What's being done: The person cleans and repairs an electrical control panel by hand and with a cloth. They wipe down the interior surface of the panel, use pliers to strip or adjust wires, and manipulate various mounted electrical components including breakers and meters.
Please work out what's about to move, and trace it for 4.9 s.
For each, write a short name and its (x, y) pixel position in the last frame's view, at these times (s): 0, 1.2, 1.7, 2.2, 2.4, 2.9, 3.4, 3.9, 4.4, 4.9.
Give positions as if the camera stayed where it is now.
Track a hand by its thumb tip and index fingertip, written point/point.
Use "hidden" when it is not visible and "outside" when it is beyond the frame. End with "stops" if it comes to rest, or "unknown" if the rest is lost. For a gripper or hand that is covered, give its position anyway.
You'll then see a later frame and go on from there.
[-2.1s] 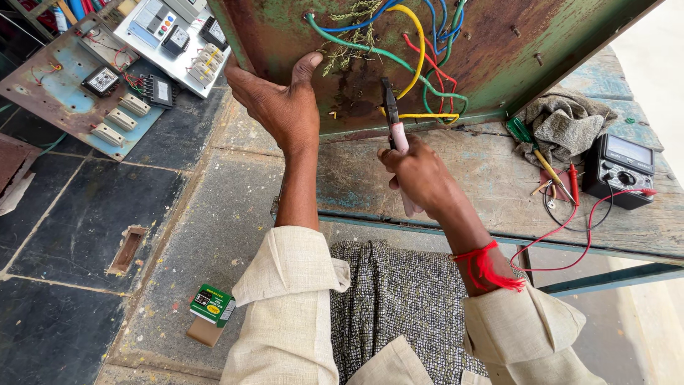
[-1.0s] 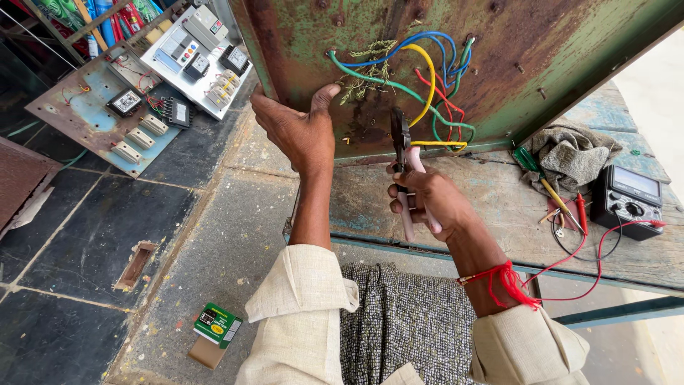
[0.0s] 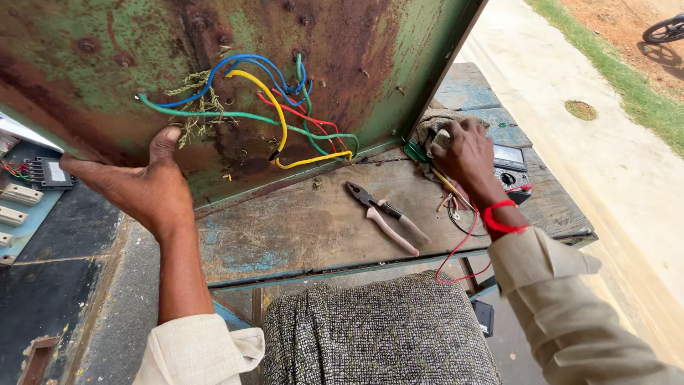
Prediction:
rusty green metal control panel: (230, 75) (276, 45) (267, 33) (266, 45) (269, 50) (278, 48) (281, 53) (281, 52) (280, 56) (275, 65)
grey cloth rag: (444, 134) (218, 153) (234, 120) (232, 157) (234, 179) (231, 178) (211, 168) (236, 169) (251, 191) (279, 162)
left hand: (173, 134)/(64, 153) (127, 127)/(111, 129) (124, 127)/(111, 128) (123, 130)/(111, 128) (131, 127)/(117, 130) (138, 142)/(141, 152) (114, 148)/(128, 147) (118, 146)/(128, 140) (113, 146)/(137, 143) (116, 149)/(142, 152)
right hand: (433, 151)/(445, 133) (231, 179)/(212, 152) (245, 195)/(228, 160) (257, 169)/(234, 137) (265, 192)/(255, 155) (210, 186)/(206, 158) (211, 216)/(199, 192) (205, 224)/(193, 197) (238, 204)/(220, 175) (301, 173)/(295, 142)

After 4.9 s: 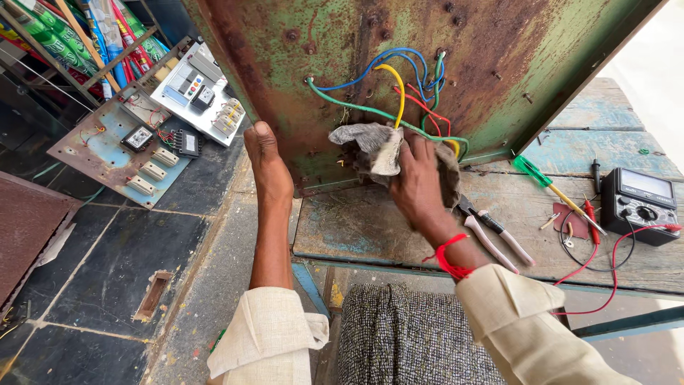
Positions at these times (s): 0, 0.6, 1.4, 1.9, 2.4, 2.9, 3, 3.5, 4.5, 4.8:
rusty green metal control panel: (401, 64) (391, 62) (390, 69) (395, 64) (397, 70) (406, 59) (404, 62) (406, 60) (382, 54) (377, 50)
grey cloth rag: (390, 155) (399, 155) (399, 159) (399, 164) (376, 181) (364, 187) (358, 157) (351, 142) (445, 77) (449, 136)
left hand: (261, 127)/(273, 133) (255, 125)/(254, 115) (254, 127)/(254, 117) (257, 127)/(247, 119) (258, 126)/(268, 136) (262, 130)/(272, 137) (262, 130)/(273, 140) (262, 130)/(274, 138) (256, 127)/(257, 122) (255, 125)/(245, 122)
right hand: (405, 169)/(405, 138) (387, 173)/(390, 139) (393, 157)/(397, 133) (396, 169)/(399, 146) (370, 194)/(372, 170) (352, 174)/(369, 157) (365, 140)/(380, 126) (359, 132)/(379, 120) (421, 100)/(458, 65) (467, 137)/(477, 107)

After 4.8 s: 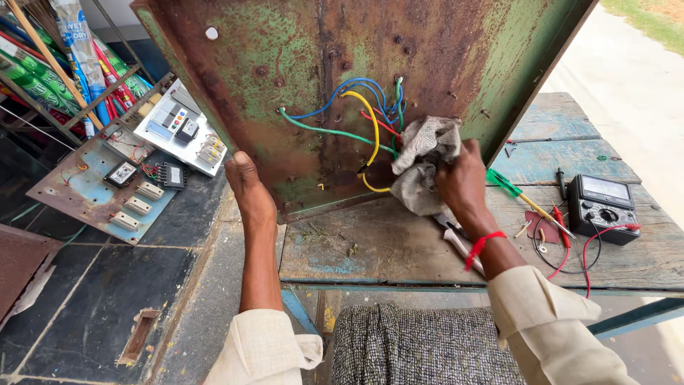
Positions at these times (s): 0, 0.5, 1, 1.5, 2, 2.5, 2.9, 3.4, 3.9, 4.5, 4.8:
rusty green metal control panel: (353, 86) (352, 98) (351, 95) (355, 90) (373, 97) (371, 101) (375, 104) (370, 110) (358, 108) (351, 105) (349, 107)
grey cloth rag: (425, 160) (421, 164) (427, 167) (419, 193) (387, 220) (363, 220) (357, 215) (394, 203) (380, 193) (382, 200) (352, 188)
left hand: (241, 160)/(232, 157) (238, 163)/(246, 162) (238, 162)/(244, 158) (235, 160)/(244, 162) (242, 162)/(251, 165) (242, 164)/(252, 167) (243, 167)/(249, 167) (243, 168)/(254, 173) (241, 164)/(253, 171) (236, 161)/(245, 165) (236, 163)/(249, 169)
right hand: (443, 160)/(449, 132) (440, 168)/(438, 132) (445, 175)/(436, 141) (387, 197)/(387, 174) (351, 258)/(340, 234) (326, 243)/(314, 222) (318, 237)/(306, 210) (402, 200)/(405, 185) (360, 196)/(372, 167) (384, 202)/(392, 187) (357, 199)/(342, 169)

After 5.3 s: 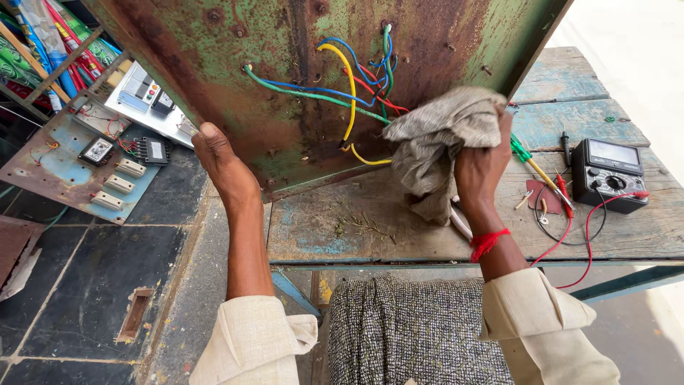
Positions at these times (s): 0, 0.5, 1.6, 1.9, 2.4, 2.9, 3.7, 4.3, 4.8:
rusty green metal control panel: (326, 66) (326, 64) (325, 58) (320, 67) (342, 100) (350, 101) (349, 108) (348, 101) (320, 92)
grey cloth rag: (440, 144) (384, 198) (447, 98) (379, 109) (421, 189) (297, 220) (286, 249) (227, 246) (411, 169)
left hand: (206, 127)/(221, 133) (207, 129)/(224, 138) (210, 131)/(223, 136) (207, 132)/(213, 126) (214, 131)/(229, 140) (218, 130)/(233, 134) (215, 133)/(228, 135) (221, 134)/(233, 137) (206, 134)/(191, 129)
right hand: (464, 122)/(474, 104) (373, 215)/(371, 192) (419, 96)/(421, 81) (385, 133)/(382, 108) (381, 220)/(397, 206) (267, 261)/(268, 245) (308, 252)/(293, 215) (299, 251)/(282, 222) (430, 182)/(442, 157)

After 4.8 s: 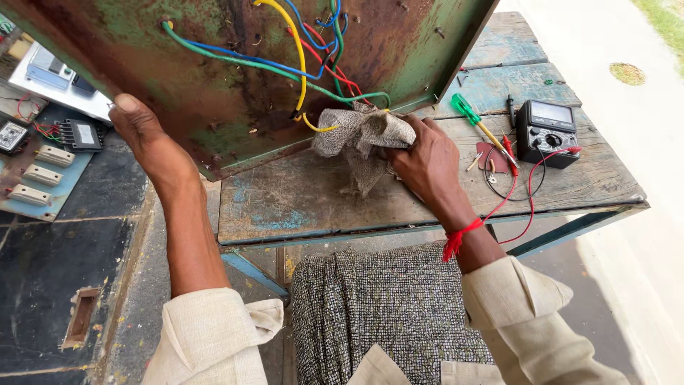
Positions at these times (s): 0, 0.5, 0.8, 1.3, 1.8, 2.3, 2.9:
rusty green metal control panel: (262, 56) (256, 43) (242, 37) (244, 39) (245, 31) (248, 37) (340, 135)
pink-handled pliers: (415, 183) (415, 183) (415, 183) (415, 183) (416, 148) (499, 148) (499, 148)
grey cloth rag: (363, 139) (455, 69) (443, 97) (483, 86) (493, 83) (493, 83) hidden
left hand: (125, 104)/(109, 100) (120, 107)/(106, 96) (110, 108)/(99, 89) (113, 114)/(105, 96) (46, 81)/(30, 39) (15, 106)/(4, 53) (35, 196)/(66, 142)
right hand: (383, 152)/(395, 126) (462, 92)/(479, 81) (470, 110)/(477, 99) (480, 95)/(490, 64) (409, 168)/(414, 145) (490, 94)/(487, 90) (642, 77)/(554, 88)

